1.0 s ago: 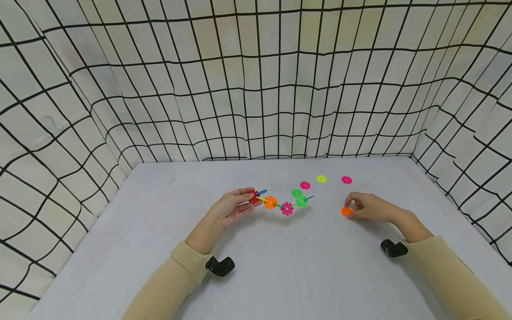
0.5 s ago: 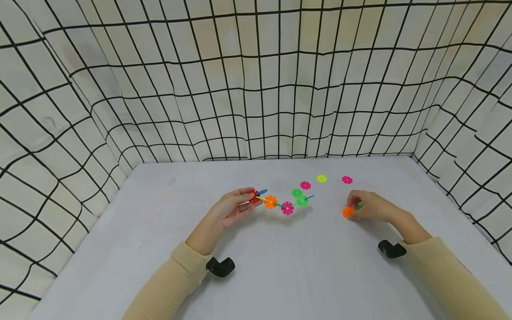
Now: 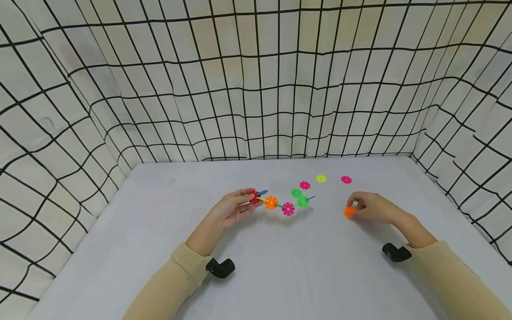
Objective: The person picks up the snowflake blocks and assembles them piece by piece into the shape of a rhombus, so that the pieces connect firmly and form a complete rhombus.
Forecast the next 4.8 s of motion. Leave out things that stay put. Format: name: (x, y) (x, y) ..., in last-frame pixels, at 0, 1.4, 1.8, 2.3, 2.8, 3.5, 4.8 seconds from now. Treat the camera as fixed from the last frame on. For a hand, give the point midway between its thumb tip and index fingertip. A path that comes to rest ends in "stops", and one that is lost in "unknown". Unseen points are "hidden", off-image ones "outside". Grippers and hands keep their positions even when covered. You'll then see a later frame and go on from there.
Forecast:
multicolored snowflake block assembly: (278, 205) (289, 207) (291, 209) (292, 210) (293, 211) (292, 210) (284, 208)
orange snowflake block: (350, 212) (304, 182) (291, 190) (288, 193) (287, 195) (286, 194) (277, 191)
left hand: (245, 192) (255, 193) (258, 194) (258, 195) (261, 197) (262, 196) (253, 195)
right hand: (338, 211) (295, 180) (283, 188) (280, 191) (278, 192) (276, 191) (291, 182)

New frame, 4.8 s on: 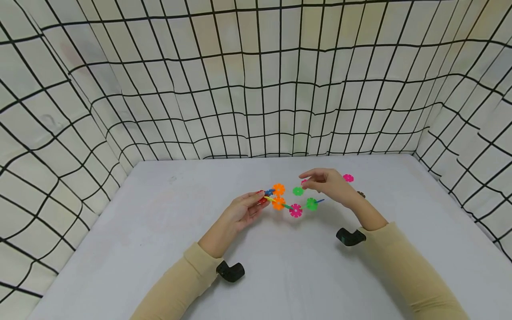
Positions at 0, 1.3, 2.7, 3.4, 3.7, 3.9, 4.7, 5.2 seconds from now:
multicolored snowflake block assembly: (286, 206) (283, 205) (287, 209) (288, 209) (289, 210) (290, 210) (292, 212) (295, 213)
orange snowflake block: (278, 189) (276, 188) (280, 190) (282, 191) (283, 192) (284, 193) (286, 195) (288, 196)
pink snowflake block: (348, 178) (347, 178) (330, 174) (307, 186) (302, 189) (299, 191) stops
left hand: (254, 193) (251, 192) (254, 195) (256, 195) (258, 196) (258, 197) (260, 198) (266, 196)
right hand: (292, 180) (338, 177) (322, 173) (302, 187) (295, 190) (292, 191) (291, 193) (290, 195)

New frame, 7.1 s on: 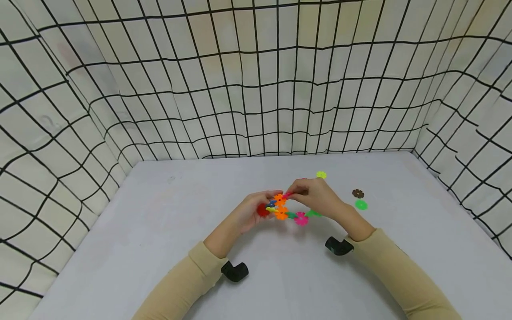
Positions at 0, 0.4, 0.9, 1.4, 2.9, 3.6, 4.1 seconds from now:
multicolored snowflake block assembly: (290, 215) (284, 213) (279, 212) (275, 209) (275, 211) (278, 212) (281, 213)
orange snowflake block: (280, 199) (275, 198) (271, 197) (267, 195) (268, 197) (271, 197) (275, 199)
pink snowflake block: (287, 195) (284, 194) (279, 193) (274, 190) (275, 192) (278, 193) (282, 195)
brown snowflake block: (358, 193) (358, 193) (358, 193) (358, 193) (357, 189) (329, 181) (310, 185)
left hand: (266, 197) (261, 195) (260, 192) (256, 190) (257, 192) (261, 192) (264, 193)
right hand: (278, 197) (282, 190) (313, 175) (339, 185) (347, 188) (321, 178) (301, 181)

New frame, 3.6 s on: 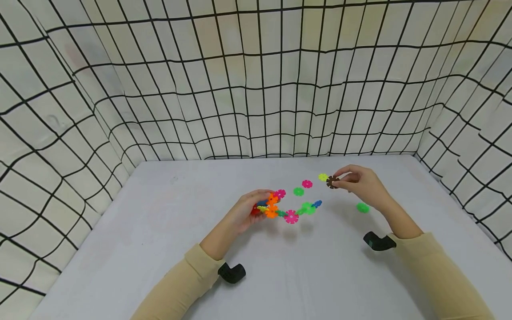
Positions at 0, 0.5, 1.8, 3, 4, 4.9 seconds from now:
brown snowflake block: (332, 182) (312, 186) (296, 196) (295, 198) (288, 194) (286, 194)
right hand: (324, 180) (303, 182) (285, 192) (285, 195) (303, 184) (348, 206)

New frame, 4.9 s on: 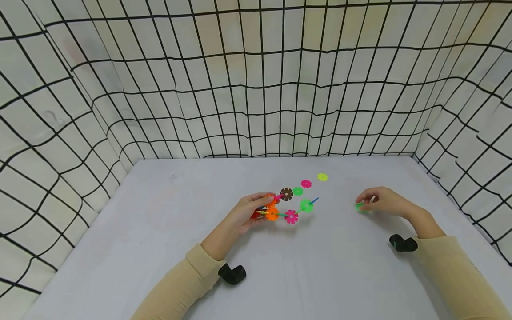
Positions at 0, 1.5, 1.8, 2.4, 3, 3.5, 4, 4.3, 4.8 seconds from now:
green snowflake block: (362, 207) (355, 198) (343, 193) (312, 185) (299, 190) (295, 190) (294, 191) (292, 191) (290, 192)
right hand: (347, 206) (344, 197) (333, 193) (305, 186) (290, 192) (288, 192) (286, 192) stops

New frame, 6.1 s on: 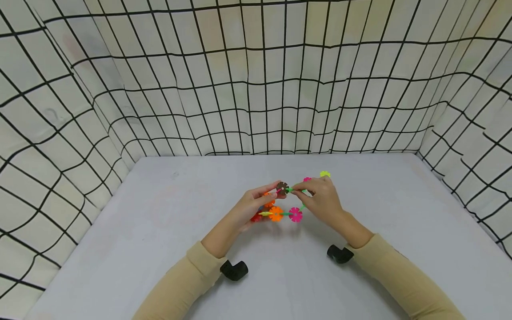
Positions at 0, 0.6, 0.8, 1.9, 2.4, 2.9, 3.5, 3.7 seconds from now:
pink snowflake block: (278, 193) (274, 194) (271, 192) (265, 194) (267, 194) (268, 193) (271, 191) (272, 190)
brown snowflake block: (282, 188) (279, 187) (276, 186) (269, 187) (271, 187) (271, 186) stops
green snowflake block: (290, 189) (287, 186) (286, 184) (279, 184) (280, 183) (280, 182) stops
pink snowflake block: (307, 180) (307, 180) (307, 180) (307, 181) (309, 178) (309, 168) (295, 170) (293, 173)
right hand: (283, 192) (279, 185) (283, 180) (299, 180) (299, 175) (299, 164) (286, 167) (284, 169)

